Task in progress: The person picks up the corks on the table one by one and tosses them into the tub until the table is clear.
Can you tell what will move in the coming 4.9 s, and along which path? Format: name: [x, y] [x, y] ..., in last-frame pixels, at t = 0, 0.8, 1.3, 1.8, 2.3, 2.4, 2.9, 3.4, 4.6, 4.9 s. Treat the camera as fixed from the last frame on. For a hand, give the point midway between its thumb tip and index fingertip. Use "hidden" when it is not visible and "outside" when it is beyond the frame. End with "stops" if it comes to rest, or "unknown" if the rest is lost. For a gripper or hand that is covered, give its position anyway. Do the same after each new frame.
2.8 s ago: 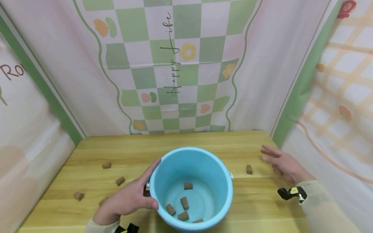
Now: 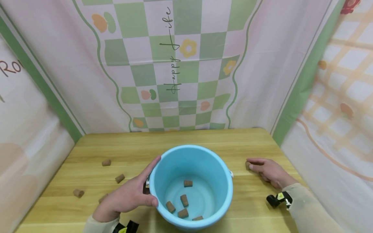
small brown cork: [248, 166] [249, 157] [244, 142] [238, 143] [232, 148] [231, 149] [226, 154] [224, 157] [219, 173] [194, 194]
right hand: [256, 163] [257, 155] [255, 141] [248, 141] [242, 147] [241, 148] [236, 152] [234, 154] [229, 166] [230, 167]

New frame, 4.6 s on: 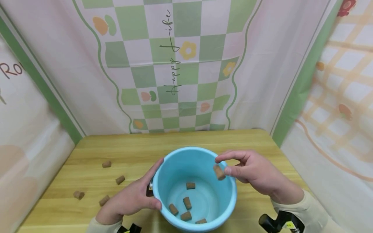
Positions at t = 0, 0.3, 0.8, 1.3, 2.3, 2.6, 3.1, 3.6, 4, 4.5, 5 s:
small brown cork: [219, 172] [195, 190] stops
left hand: [170, 179] [170, 178] [170, 178] [170, 178] [170, 178] [170, 178] [170, 178] [170, 178] [170, 178] [170, 178] [161, 175]
right hand: [229, 166] [230, 168] [232, 165] [246, 141] [243, 158] [238, 163] [232, 173] [235, 182] stops

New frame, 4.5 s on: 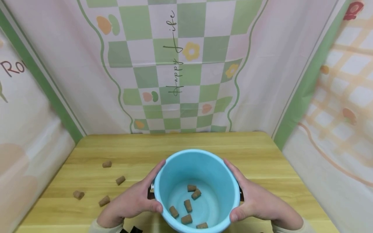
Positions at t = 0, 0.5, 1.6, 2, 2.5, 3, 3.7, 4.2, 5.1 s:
left hand: [171, 181] [163, 177] [118, 151] [106, 151] [98, 151] [106, 156] [109, 161] [111, 163] [113, 165]

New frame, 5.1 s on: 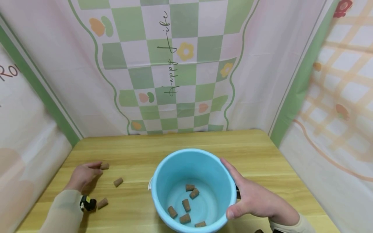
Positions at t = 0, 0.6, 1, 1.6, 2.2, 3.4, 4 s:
small brown cork: [105, 166] [105, 166] [107, 168] [109, 160] [123, 151] [157, 166] [165, 172]
left hand: [110, 167] [112, 167] [114, 169] [115, 160] [129, 150] [163, 165] [172, 171]

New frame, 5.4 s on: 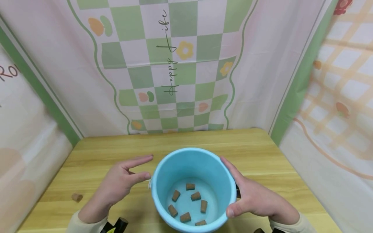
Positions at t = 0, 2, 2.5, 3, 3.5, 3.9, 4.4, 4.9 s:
small brown cork: [77, 197] [77, 197] [77, 197] [77, 197] [79, 196] [80, 196] [81, 196] [86, 190]
left hand: [160, 166] [78, 187] [82, 191] [86, 191] [88, 192] [90, 192] [90, 192] [96, 187]

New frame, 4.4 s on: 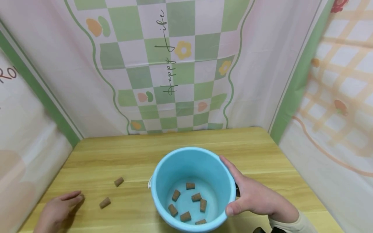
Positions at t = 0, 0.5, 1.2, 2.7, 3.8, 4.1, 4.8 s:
small brown cork: [81, 197] [86, 190] [103, 175] [147, 163] [160, 165] [190, 193] [190, 193]
left hand: [90, 192] [96, 188] [113, 172] [157, 160] [170, 163] [169, 162] [162, 161]

